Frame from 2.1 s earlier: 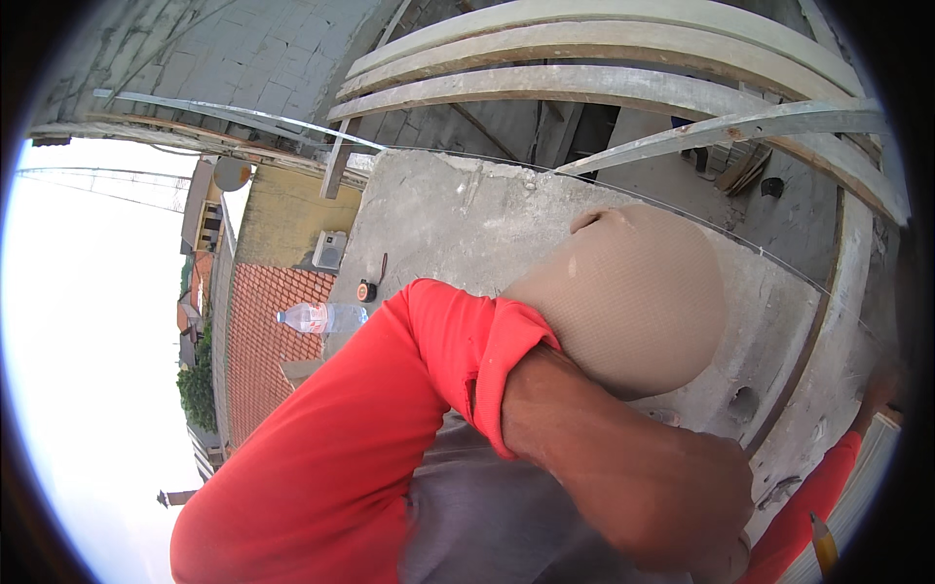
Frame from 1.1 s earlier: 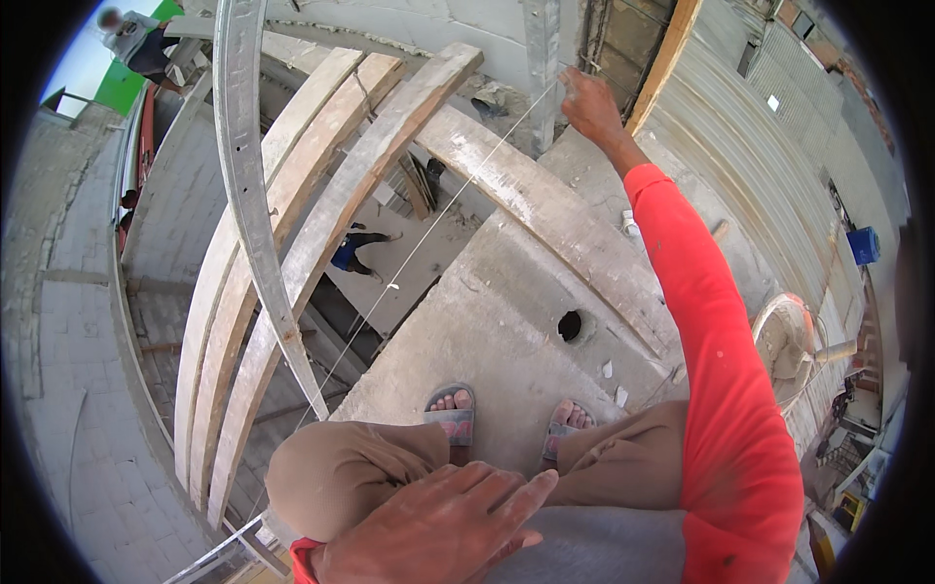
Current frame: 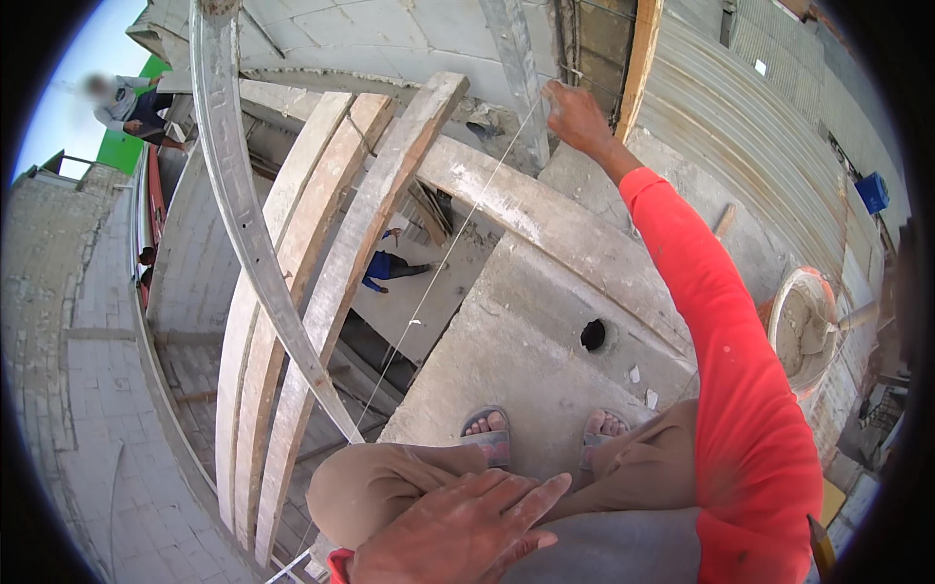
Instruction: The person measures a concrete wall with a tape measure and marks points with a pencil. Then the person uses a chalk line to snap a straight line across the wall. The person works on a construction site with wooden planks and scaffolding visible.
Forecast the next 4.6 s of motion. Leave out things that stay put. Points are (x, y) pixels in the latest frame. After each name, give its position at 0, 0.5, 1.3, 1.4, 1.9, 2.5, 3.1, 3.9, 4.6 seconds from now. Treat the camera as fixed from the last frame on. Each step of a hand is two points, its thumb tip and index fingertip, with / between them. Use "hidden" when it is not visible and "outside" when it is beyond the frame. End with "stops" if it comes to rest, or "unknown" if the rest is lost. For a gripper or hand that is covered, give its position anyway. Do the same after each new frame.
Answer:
thin white string line: (441, 266) (447, 258) (471, 298) (476, 297) (489, 288) (524, 267) (522, 243) (554, 202) (531, 206)
left hand: (550, 546)/(571, 475) (550, 546)/(566, 491) (375, 484)/(388, 465) (378, 495)/(380, 493) (396, 510)/(411, 493) (394, 453)/(407, 435) (473, 382)/(487, 379) (571, 269)/(562, 264) (610, 121)/(611, 136)
right hand: (555, 108)/(547, 91) (557, 107)/(548, 88) (582, 109)/(573, 83) (580, 109)/(574, 84) (575, 105)/(580, 94) (599, 99)/(611, 99) (602, 119)/(613, 120) (619, 134)/(610, 130) (663, 217)/(665, 210)

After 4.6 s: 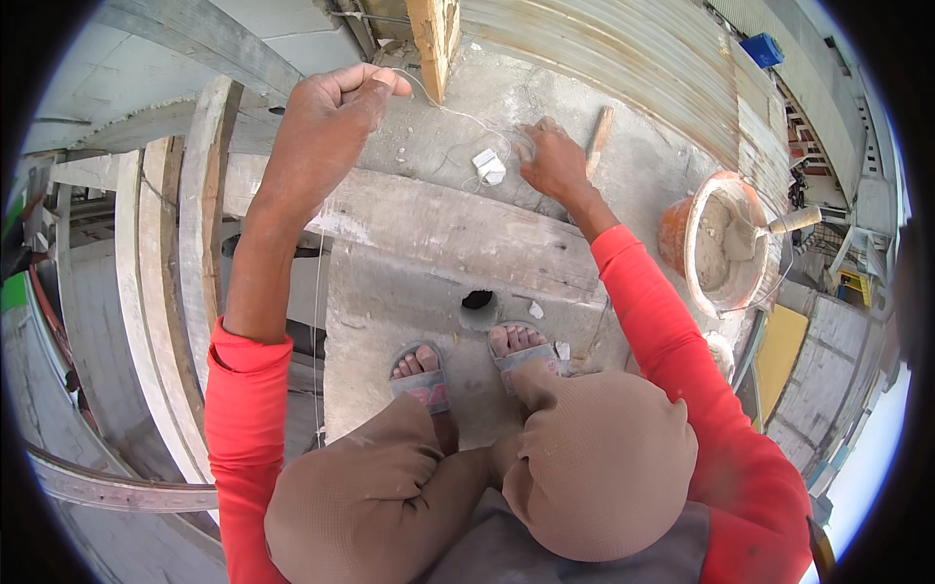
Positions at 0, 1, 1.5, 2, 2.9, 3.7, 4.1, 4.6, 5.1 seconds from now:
thin white string line: (320, 248) (260, 267) (272, 272) (287, 288) (333, 285) (325, 289) (351, 311) (339, 293) (343, 278)
right hand: (520, 145)/(521, 133) (662, 122)/(653, 117) (681, 143)/(669, 127) (554, 212)/(538, 203) (542, 182)/(535, 166) (532, 252)/(515, 240) (483, 230)/(466, 217) (531, 165)/(517, 174) (454, 138)/(448, 142)

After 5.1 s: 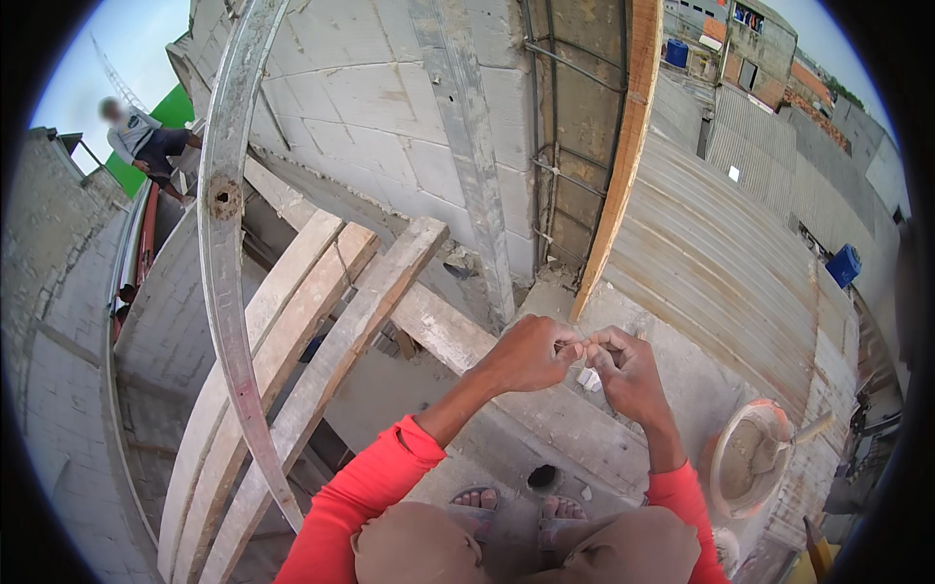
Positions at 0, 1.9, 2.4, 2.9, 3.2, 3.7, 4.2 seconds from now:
thin white string line: (489, 404) (387, 483) (387, 485) (404, 485) (518, 327) (474, 376) (487, 371)
left hand: (575, 352)/(567, 353) (534, 335)/(522, 330) (543, 341)/(527, 334) (525, 353)/(520, 351) (481, 346)/(485, 334) (448, 139)/(394, 67) (430, 41)/(398, 6)

